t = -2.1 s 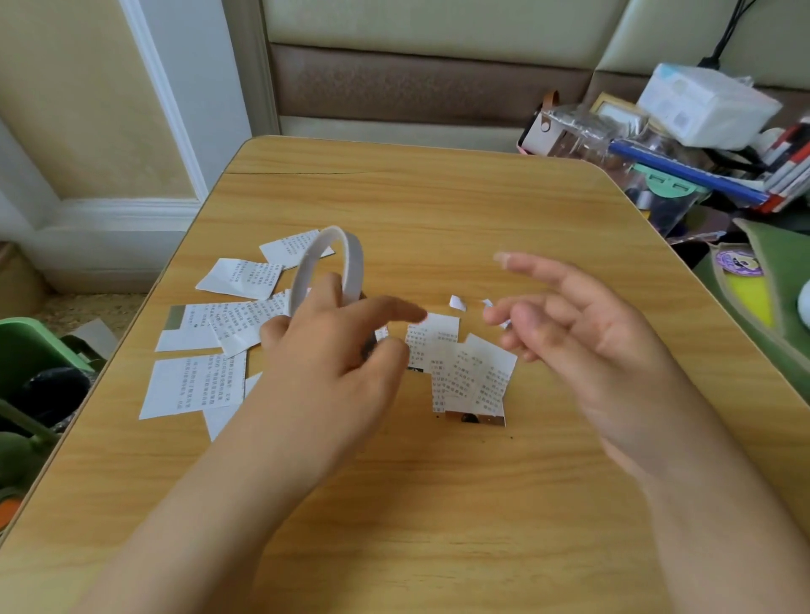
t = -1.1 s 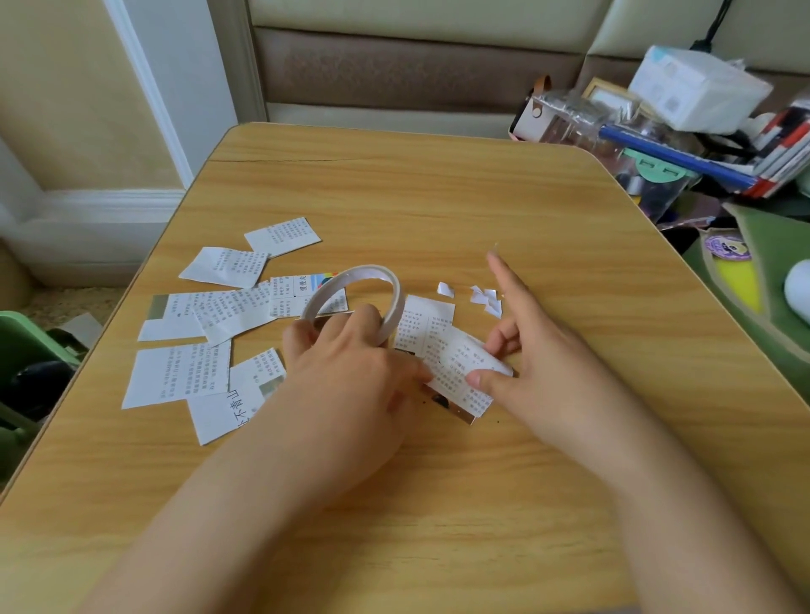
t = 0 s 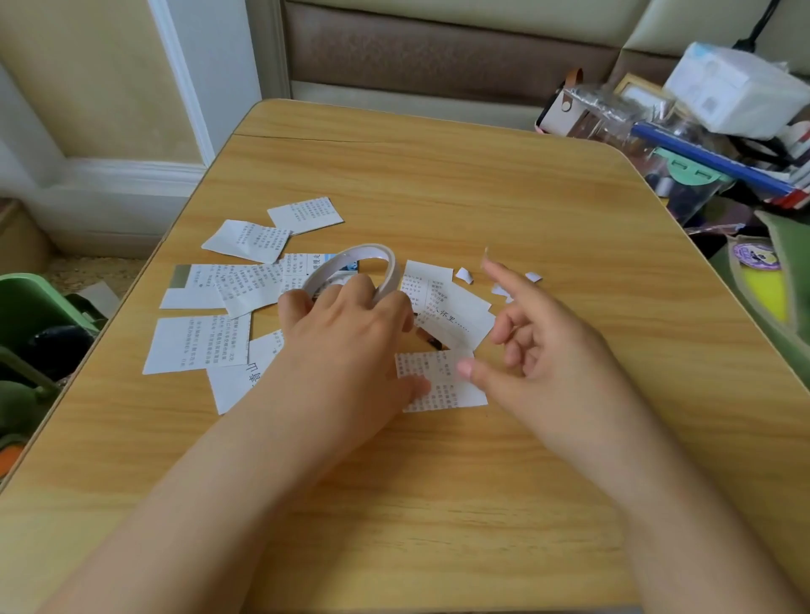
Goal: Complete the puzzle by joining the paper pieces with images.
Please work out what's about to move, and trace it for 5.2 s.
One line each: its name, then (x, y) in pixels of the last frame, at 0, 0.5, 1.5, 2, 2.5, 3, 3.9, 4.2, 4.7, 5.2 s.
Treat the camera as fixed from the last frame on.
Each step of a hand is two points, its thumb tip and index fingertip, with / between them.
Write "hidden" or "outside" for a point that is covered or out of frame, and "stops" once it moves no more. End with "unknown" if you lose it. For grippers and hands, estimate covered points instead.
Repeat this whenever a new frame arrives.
white tape roll: (349, 286) (355, 288) (357, 289) (354, 290) (353, 290) (352, 287) (354, 287) (338, 268) (338, 284) (354, 291)
paper piece with rows of text and a blank margin: (442, 380) (436, 379) (441, 379) (439, 379) (443, 379) (441, 380) (442, 381) (441, 382) (438, 398) (452, 388)
paper piece with an orange-brown picture strip: (456, 322) (456, 322) (456, 322) (456, 322) (456, 322) (456, 322) (459, 320) (459, 318) (492, 323) (487, 347)
left hand: (443, 359)/(422, 303) (418, 351)/(416, 350) (449, 356)/(414, 349) (442, 357)/(412, 348) (443, 357)/(412, 349) (442, 353)/(414, 345) (438, 355)/(424, 336) (410, 337)/(419, 307) (425, 361)/(426, 316) (450, 359)/(422, 327)
right hand: (452, 360)/(465, 260) (468, 372)/(430, 378) (474, 383)/(436, 377) (475, 370)/(435, 353) (498, 382)/(448, 371) (490, 390)/(428, 377) (474, 322)/(481, 307) (438, 322)/(473, 300) (491, 310)/(494, 309) (494, 349)/(489, 348)

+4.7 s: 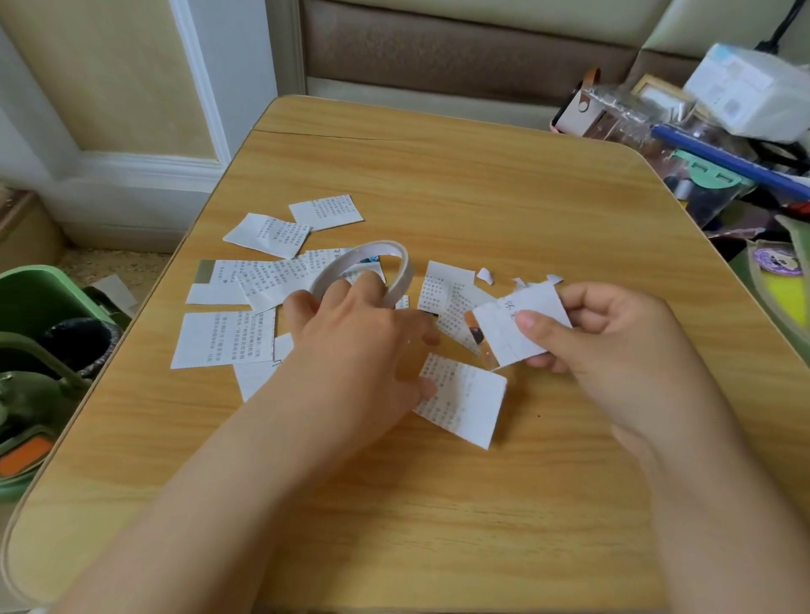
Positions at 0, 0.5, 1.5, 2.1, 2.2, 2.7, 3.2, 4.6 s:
white tape roll: (362, 282) (378, 289) (366, 286) (374, 289) (374, 288) (372, 286) (370, 242) (430, 249)
paper piece with rows of text and a blank margin: (461, 399) (474, 388) (486, 411) (485, 408) (483, 409) (486, 385) (519, 325) (526, 286)
paper piece with an orange-brown picture strip: (519, 324) (512, 348) (483, 381) (480, 380) (478, 378) (485, 380) (519, 321) (537, 270)
left hand: (448, 361)/(449, 316) (474, 359)/(445, 327) (430, 337)/(447, 325) (475, 391)/(456, 333) (477, 391)/(455, 335) (477, 391)/(452, 333) (496, 341)/(460, 289) (488, 286)/(482, 296)
right hand: (516, 312)/(519, 311) (518, 350)/(513, 350) (491, 360)/(506, 380) (492, 361)/(511, 386) (494, 358)/(513, 384) (481, 360)/(503, 383) (517, 305)/(520, 312) (566, 267)/(522, 254)

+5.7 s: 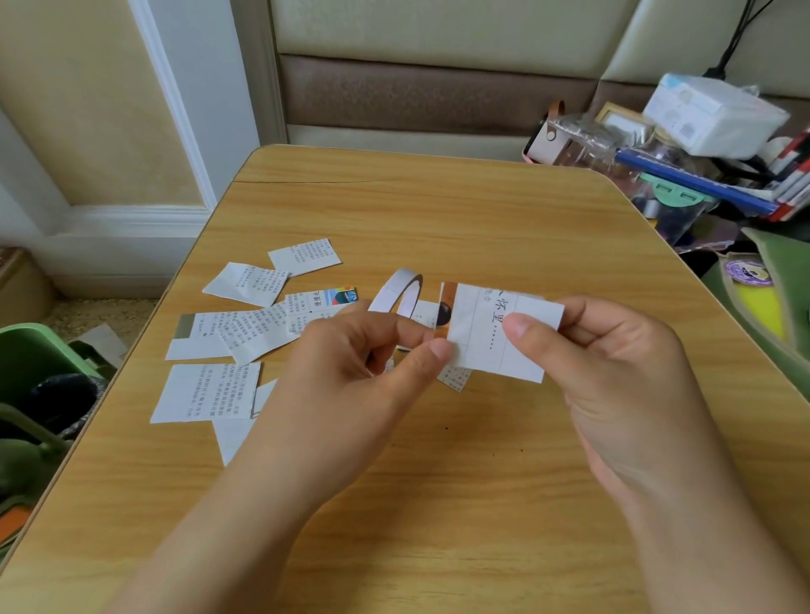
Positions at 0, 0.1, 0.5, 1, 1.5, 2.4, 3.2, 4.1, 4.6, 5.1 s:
white tape roll: (396, 306) (396, 307) (393, 307) (374, 293) (375, 283) (368, 278) (387, 285) (389, 285) (388, 297) (393, 288)
paper piece with rows of text and a blank margin: (496, 334) (496, 335) (492, 336) (496, 330) (466, 335) (461, 366) (471, 340) (454, 369) (444, 328) (469, 356)
paper piece with an orange-brown picture strip: (497, 332) (497, 333) (493, 333) (496, 329) (466, 338) (461, 367) (471, 340) (454, 370) (444, 330) (469, 356)
left hand: (463, 342)/(463, 342) (467, 345)/(463, 342) (469, 344)/(458, 338) (455, 320)/(444, 336) (454, 312)/(435, 338) (445, 336)/(426, 356) (460, 334)/(449, 358) (449, 337)/(433, 361) (438, 316)/(419, 345) (446, 323)/(448, 348)
right hand: (512, 328)/(500, 322) (511, 327)/(498, 324) (508, 329)/(499, 332) (520, 317)/(515, 314) (512, 325)/(505, 321) (480, 333)/(505, 342) (497, 316)/(510, 318) (471, 347)/(492, 349) (468, 340)/(473, 335) (476, 342)/(484, 338)

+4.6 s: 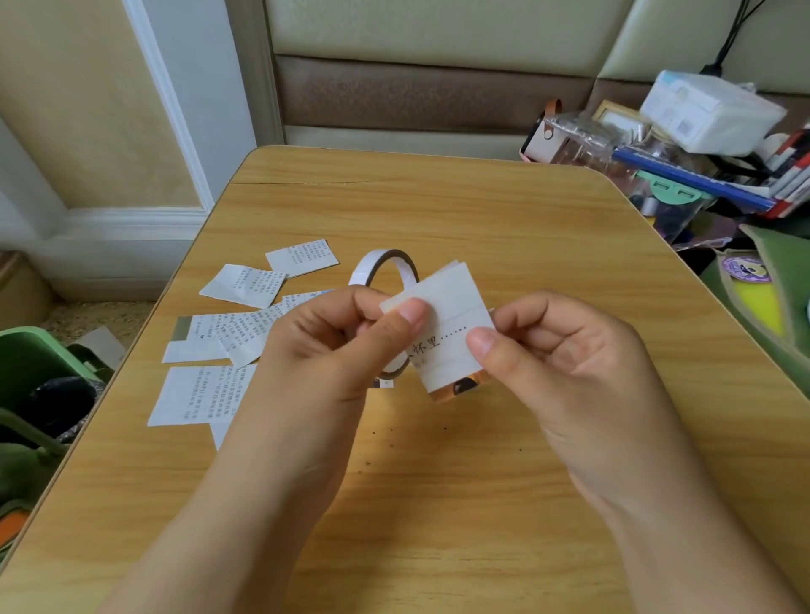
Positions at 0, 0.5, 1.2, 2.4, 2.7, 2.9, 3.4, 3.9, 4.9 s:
white tape roll: (383, 297) (389, 288) (363, 283) (384, 335) (381, 328) (377, 315) (372, 306) (367, 308) (364, 316)
paper piece with rows of text and a blank margin: (440, 328) (465, 355) (448, 333) (467, 324) (464, 323) (463, 321) (461, 319) (459, 315) (457, 336)
paper piece with an orange-brown picture strip: (440, 330) (465, 355) (447, 333) (466, 324) (463, 323) (462, 321) (461, 319) (459, 315) (457, 336)
left hand: (434, 316)/(415, 345) (442, 323)/(445, 348) (411, 310)/(400, 348) (431, 319)/(439, 337) (420, 311)/(427, 345) (422, 307)/(431, 342) (422, 307)/(430, 345) (428, 303)/(432, 348) (430, 304)/(419, 344)
right hand: (465, 340)/(469, 334) (472, 341)/(480, 338) (485, 319)/(494, 326) (511, 313)/(516, 321) (491, 312)/(511, 321) (498, 304)/(509, 313) (483, 308)/(534, 286) (481, 300)/(468, 318) (451, 323)/(436, 319)

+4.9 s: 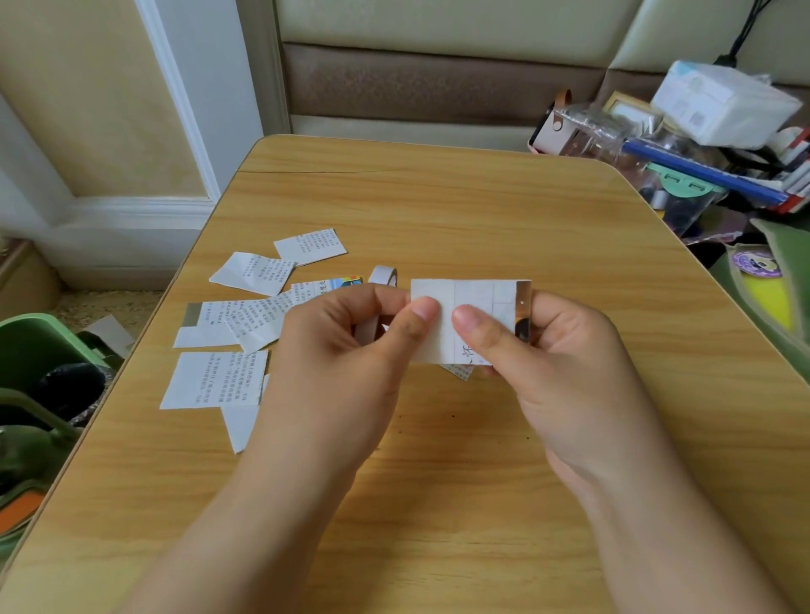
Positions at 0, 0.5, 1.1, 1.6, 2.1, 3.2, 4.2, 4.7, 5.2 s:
white tape roll: (377, 301) (346, 284) (324, 318) (319, 321) (318, 321) (323, 321) stops
paper piece with rows of text and a blank margin: (470, 322) (446, 333) (432, 404) stops
paper piece with an orange-brown picture strip: (470, 322) (444, 334) (430, 407) stops
left hand: (443, 290)/(432, 329) (419, 302)/(412, 328) (426, 379)/(409, 373) (417, 384)/(408, 373) (416, 387)/(405, 373) (418, 384)/(410, 373) (419, 385)/(411, 374) (423, 385)/(410, 374) (417, 387)/(409, 372)
right hand: (464, 308)/(447, 305) (461, 321)/(471, 357) (427, 385)/(431, 391) (409, 384)/(410, 393) (435, 381)/(442, 393) (415, 383)/(436, 402) (399, 386)/(424, 404) (406, 390)/(430, 403) (433, 388)/(446, 398)

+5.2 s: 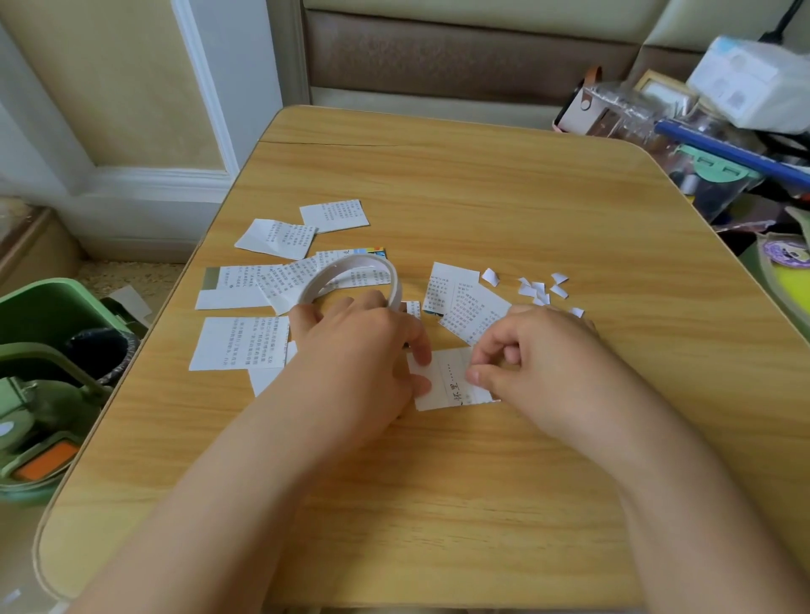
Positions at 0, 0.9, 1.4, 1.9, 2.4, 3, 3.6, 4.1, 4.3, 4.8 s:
white tape roll: (348, 291) (346, 269) (416, 254) (436, 269) (432, 270) (426, 280) (410, 313) (416, 288) (418, 277) (420, 319)
paper piece with rows of text and a blank margin: (453, 377) (432, 392) hidden hidden hidden hidden hidden hidden hidden hidden
paper piece with an orange-brown picture strip: (453, 377) (430, 391) (423, 402) stops
small white piece of tape: hidden hidden hidden hidden hidden hidden hidden (456, 304) (496, 297) (476, 231)
left hand: (438, 359)/(431, 344) (417, 312)/(438, 281) (425, 272)/(442, 218) (464, 307)/(483, 266) (479, 281)/(485, 282) (456, 289)/(462, 307) (464, 296)/(453, 334) (456, 300)/(465, 326) (418, 247)/(430, 262) (451, 274)/(495, 243)
right hand: (454, 360)/(467, 370) (428, 391)/(427, 382) (471, 283)/(470, 240) (479, 281)/(477, 249) (465, 286)/(482, 270) (466, 289)/(459, 276) (458, 301)/(457, 306) (467, 300)/(458, 306) (495, 306)/(478, 303) (521, 301)/(472, 235)

